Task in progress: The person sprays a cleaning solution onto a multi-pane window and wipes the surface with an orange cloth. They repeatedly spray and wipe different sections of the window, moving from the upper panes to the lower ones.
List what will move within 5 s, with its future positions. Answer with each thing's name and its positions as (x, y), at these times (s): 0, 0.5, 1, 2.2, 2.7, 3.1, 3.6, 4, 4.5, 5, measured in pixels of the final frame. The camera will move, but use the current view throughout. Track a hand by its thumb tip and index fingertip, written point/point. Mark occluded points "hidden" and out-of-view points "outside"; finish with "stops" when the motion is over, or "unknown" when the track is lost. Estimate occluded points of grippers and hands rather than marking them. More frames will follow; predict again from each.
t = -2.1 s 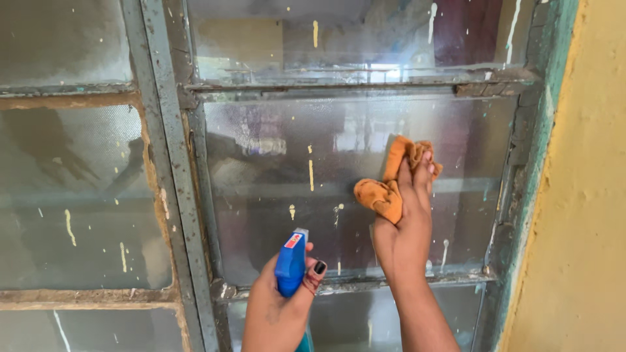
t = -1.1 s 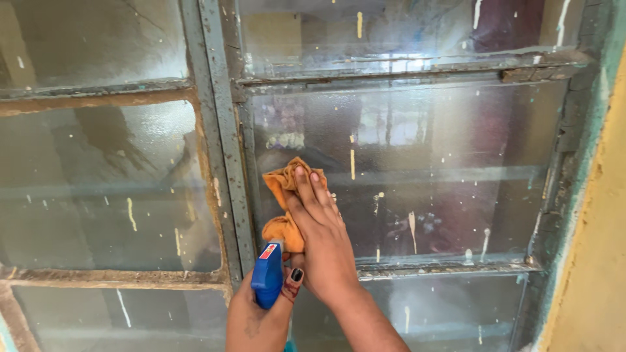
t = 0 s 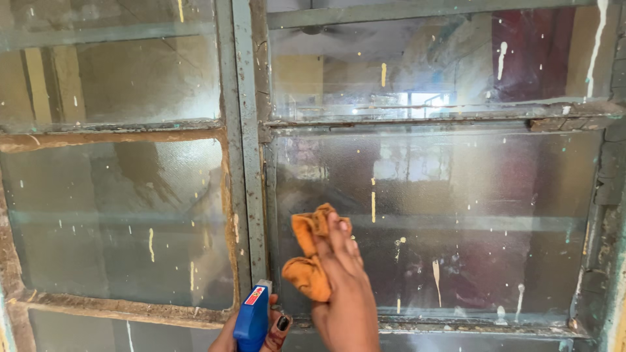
blue spray bottle: (251, 326) (305, 301) (357, 289) (358, 318) (358, 318) (352, 315) (332, 308) (342, 302) (285, 310) (218, 318)
orange cloth: (316, 250) (377, 244) (448, 242) (398, 272) (473, 266) (497, 276) (382, 273) (469, 259) (412, 260) (261, 275)
left hand: (253, 302)/(277, 298) (333, 296)/(321, 277) (391, 285)/(371, 275) (388, 306)/(364, 295) (389, 307)/(362, 296) (383, 307)/(357, 295) (361, 302)/(342, 290) (376, 298)/(356, 285) (318, 307)/(304, 293) (246, 315)/(240, 302)
right hand: (328, 298)/(319, 233) (391, 293)/(381, 227) (454, 279)/(453, 223) (415, 314)/(396, 259) (483, 311)/(484, 248) (488, 308)/(509, 254) (400, 327)/(380, 261) (467, 291)/(483, 238) (405, 293)/(420, 240) (267, 323)/(252, 262)

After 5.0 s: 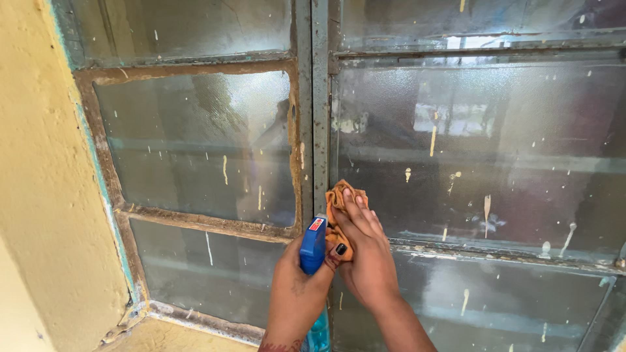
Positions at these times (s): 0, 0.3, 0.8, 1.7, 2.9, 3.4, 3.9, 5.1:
blue spray bottle: (313, 250) (321, 249) (382, 257) (482, 281) (427, 295) (450, 318) (447, 319) (354, 300)
orange cloth: (343, 217) (349, 232) (419, 253) (618, 280) (500, 281) (516, 286) (531, 292) (367, 264)
left hand: (339, 250)/(329, 239) (347, 249)/(338, 236) (410, 258)/(400, 250) (514, 293)/(500, 268) (429, 276)/(438, 276) (474, 328)/(464, 310) (461, 321)/(452, 309) (377, 302)/(365, 286)
right hand: (349, 257)/(336, 206) (364, 270)/(342, 228) (435, 280)/(416, 242) (613, 311)/outside (486, 301)/(520, 269) (498, 306)/(540, 273) (520, 310)/(554, 282) (370, 294)/(374, 265)

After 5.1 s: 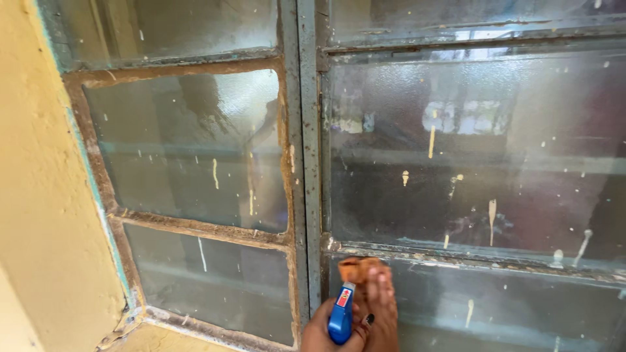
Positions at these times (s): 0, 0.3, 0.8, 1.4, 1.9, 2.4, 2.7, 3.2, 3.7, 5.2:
blue spray bottle: (340, 319) (332, 321) (307, 309) (300, 299) (292, 292) (304, 299) (322, 305) (380, 311) (413, 315) (416, 322)
orange cloth: (358, 277) (416, 303) (372, 284) (387, 290) (327, 266) (428, 292) (358, 277) (471, 300) (451, 291) (511, 306)
left hand: (366, 323)/(354, 304) (346, 314)/(344, 301) (329, 313)/(325, 297) (322, 307)/(317, 294) (313, 300)/(309, 285) (322, 308)/(321, 295) (344, 313)/(340, 302) (403, 325)/(398, 311) (436, 329)/(434, 311) (442, 330)/(429, 307)
right hand: (361, 310)/(365, 279) (409, 327)/(424, 288) (360, 305)/(387, 265) (384, 315)/(397, 273) (314, 299)/(327, 262) (414, 317)/(434, 280) (354, 313)/(355, 274) (460, 326)/(482, 283) (444, 320)/(455, 277) (502, 326)/(532, 289)

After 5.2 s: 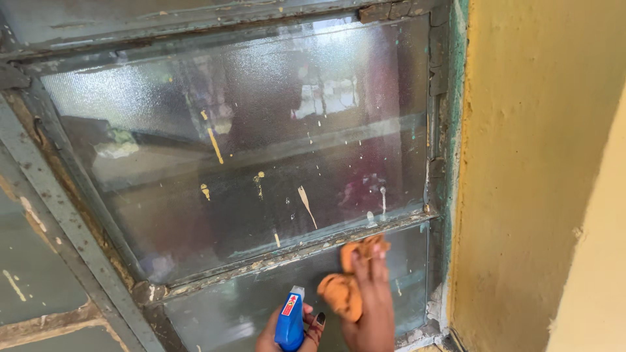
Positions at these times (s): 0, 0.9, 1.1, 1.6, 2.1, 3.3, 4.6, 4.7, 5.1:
blue spray bottle: (290, 325) (276, 325) (285, 322) (292, 320) (303, 320) (302, 342) outside outside outside
orange cloth: (352, 277) (361, 273) (400, 258) (398, 261) (349, 283) (328, 296) outside outside (270, 340)
left hand: (315, 318)/(298, 301) (281, 305)/(294, 314) (290, 301)/(300, 312) (290, 305)/(307, 313) (312, 323)/(316, 311) (315, 339)/(320, 328) outside outside outside
right hand: (351, 298)/(362, 253) (355, 294)/(365, 257) (389, 281)/(408, 247) (393, 279)/(405, 245) (355, 297)/(355, 265) (324, 316)/(333, 280) outside/(202, 326) outside outside/(226, 329)

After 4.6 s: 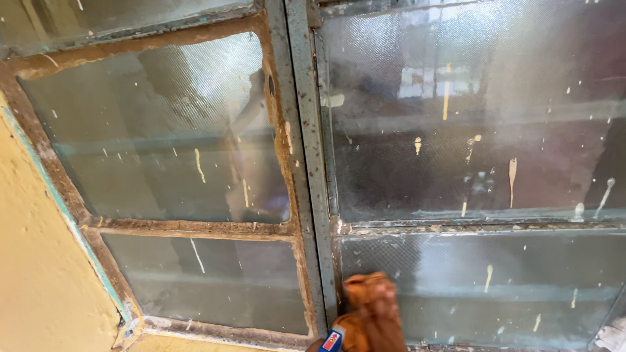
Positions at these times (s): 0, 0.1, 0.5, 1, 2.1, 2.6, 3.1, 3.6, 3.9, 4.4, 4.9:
blue spray bottle: (331, 343) (325, 341) (328, 337) (333, 336) (340, 337) (346, 328) (350, 326) (367, 324) (375, 326) (359, 322) (395, 329)
orange cloth: (364, 303) (356, 304) (437, 308) (383, 308) (442, 307) (458, 291) (412, 282) (531, 277) (515, 275) (416, 277) (589, 293)
left hand: (372, 325)/(383, 333) (352, 325)/(363, 334) (340, 323)/(352, 337) (340, 317)/(353, 338) (347, 318)/(358, 339) (348, 320)/(358, 324) (356, 304)/(367, 327) (367, 303)/(383, 322) (382, 310)/(396, 332) (362, 303)/(376, 324) (406, 317)/(412, 334)
right hand: (370, 304)/(386, 272) (342, 314)/(350, 283) (381, 314)/(394, 283) (389, 323)/(402, 291) (416, 326)/(440, 294) (450, 309)/(466, 283) (394, 289)/(397, 269) (511, 293)/(554, 266) (483, 293)/(525, 264) (412, 303)/(421, 267) (560, 304)/(601, 282)

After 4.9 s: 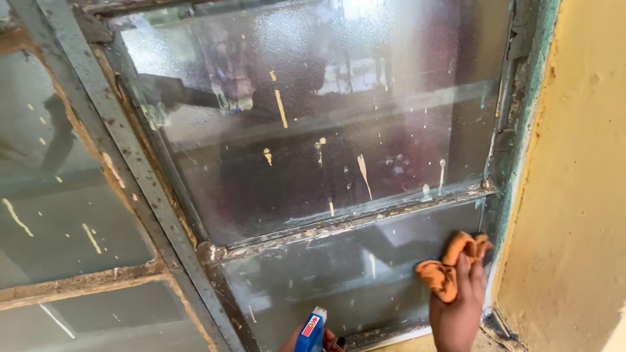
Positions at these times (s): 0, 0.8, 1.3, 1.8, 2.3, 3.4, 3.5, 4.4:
blue spray bottle: (310, 335) (299, 338) (308, 335) (343, 331) (343, 327) outside outside outside
orange cloth: (452, 265) (324, 297) (362, 293) (450, 271) (443, 284) (432, 293) (438, 292) (374, 323)
left hand: (319, 320)/(328, 334) (307, 322)/(319, 334) (317, 325)/(327, 334) (354, 322)/(362, 328) (351, 320)/(356, 319) (314, 337)/(323, 347) (314, 338)/(322, 348) (328, 343)/outside
right hand: (434, 280)/(459, 253) (319, 319)/(331, 295) (365, 317)/(365, 284) (441, 289)/(458, 260) (426, 302)/(456, 277) (410, 310)/(445, 281) (416, 308)/(456, 280) (360, 346)/(391, 302)

